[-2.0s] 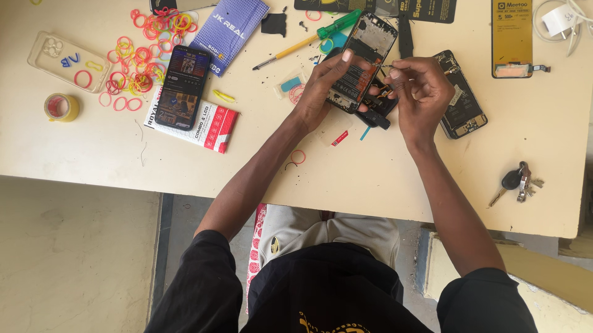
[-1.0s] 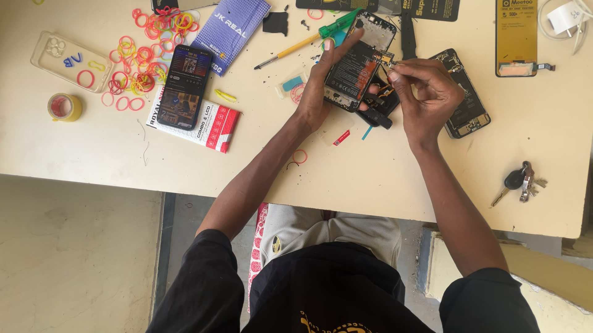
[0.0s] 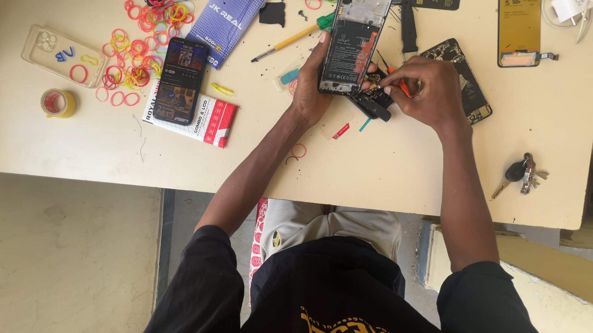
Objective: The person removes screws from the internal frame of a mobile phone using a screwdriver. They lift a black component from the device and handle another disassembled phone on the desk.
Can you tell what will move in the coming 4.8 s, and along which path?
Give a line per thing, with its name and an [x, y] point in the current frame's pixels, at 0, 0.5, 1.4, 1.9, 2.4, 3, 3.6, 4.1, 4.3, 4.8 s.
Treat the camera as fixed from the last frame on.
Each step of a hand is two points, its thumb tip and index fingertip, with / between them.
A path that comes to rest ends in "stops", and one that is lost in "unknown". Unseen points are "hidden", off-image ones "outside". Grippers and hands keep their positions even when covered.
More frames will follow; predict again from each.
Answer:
phone internal frame with battery: [353, 44] [373, 54] [371, 61] [349, 53] [366, 64] [364, 59] [370, 68] stops
small orange screwdriver: [399, 80] [399, 80] [399, 80] [392, 70] [400, 65] [411, 58] [379, 78] [378, 75] [374, 80] [374, 77]
left hand: [323, 34]/[363, 40] [348, 47]/[373, 60] [354, 50]/[370, 72] [315, 30]/[362, 27] [357, 93]/[352, 33] [329, 34]/[341, 31] [336, 38]/[348, 45] [339, 43]/[352, 39] [339, 42]/[351, 43] [346, 48]/[350, 44]
right hand: [392, 90]/[388, 83] [400, 56]/[399, 45] [410, 53]/[401, 55] [388, 74]/[392, 62] [396, 81]/[399, 58] [410, 56]/[408, 45] [370, 71]/[367, 58] [372, 69]/[370, 56] [366, 73]/[363, 62] [367, 71]/[364, 59]

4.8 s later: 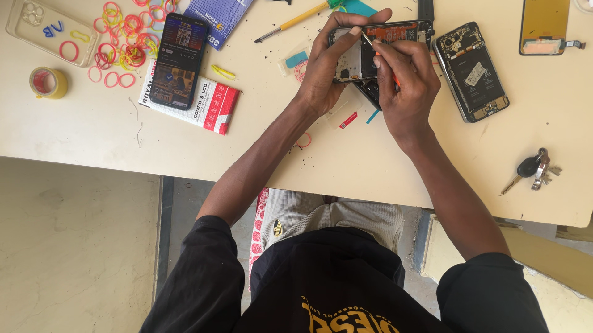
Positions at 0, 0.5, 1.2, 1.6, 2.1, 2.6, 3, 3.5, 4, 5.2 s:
phone internal frame with battery: [381, 51] [376, 53] [374, 67] [373, 86] [374, 89] [396, 63] [382, 51] [366, 42] [359, 60] [360, 63]
small orange screwdriver: [385, 64] [410, 55] [423, 62] [421, 69] [424, 74] stops
left hand: [355, 30]/[360, 26] [348, 24]/[355, 21] [342, 20]/[357, 34] [363, 26]/[359, 49] [374, 41]/[366, 50] [389, 76]/[398, 54] [371, 51]/[364, 17] [355, 44]/[350, 8] [347, 51]/[345, 24] [349, 51]/[342, 27]
right hand: [378, 57]/[375, 43] [399, 44]/[401, 30] [425, 48]/[424, 45] [380, 60]/[387, 45] [380, 54]/[385, 49] [417, 29]/[419, 30] [426, 28]/[425, 32] [458, 26]/[457, 39] [468, 21]/[460, 23] [448, 26]/[440, 24]

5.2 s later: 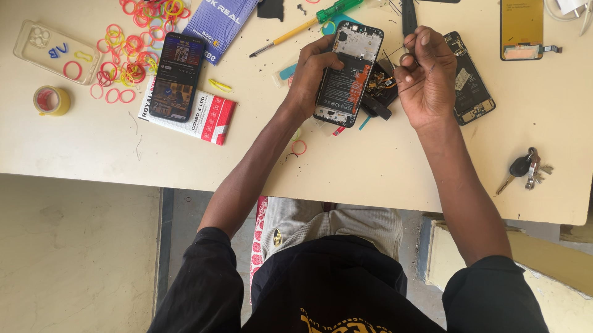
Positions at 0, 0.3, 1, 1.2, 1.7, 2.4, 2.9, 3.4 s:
phone internal frame with battery: [348, 74] [349, 74] [348, 74] [349, 73] [348, 74] [345, 70] [338, 56] [355, 69]
left hand: [337, 63]/[330, 41] [338, 64]/[330, 41] [338, 63]/[330, 40] [337, 62]/[331, 40] [338, 63]/[330, 40] [332, 62]/[332, 37] [327, 44]/[337, 25] [351, 50]/[344, 30]
right hand: [428, 38]/[420, 36] [428, 38]/[419, 36] [430, 36]/[422, 36] [429, 37]/[422, 35] [428, 35]/[421, 33] [394, 48]/[390, 41] [417, 44]/[413, 30] [395, 55]/[392, 46]

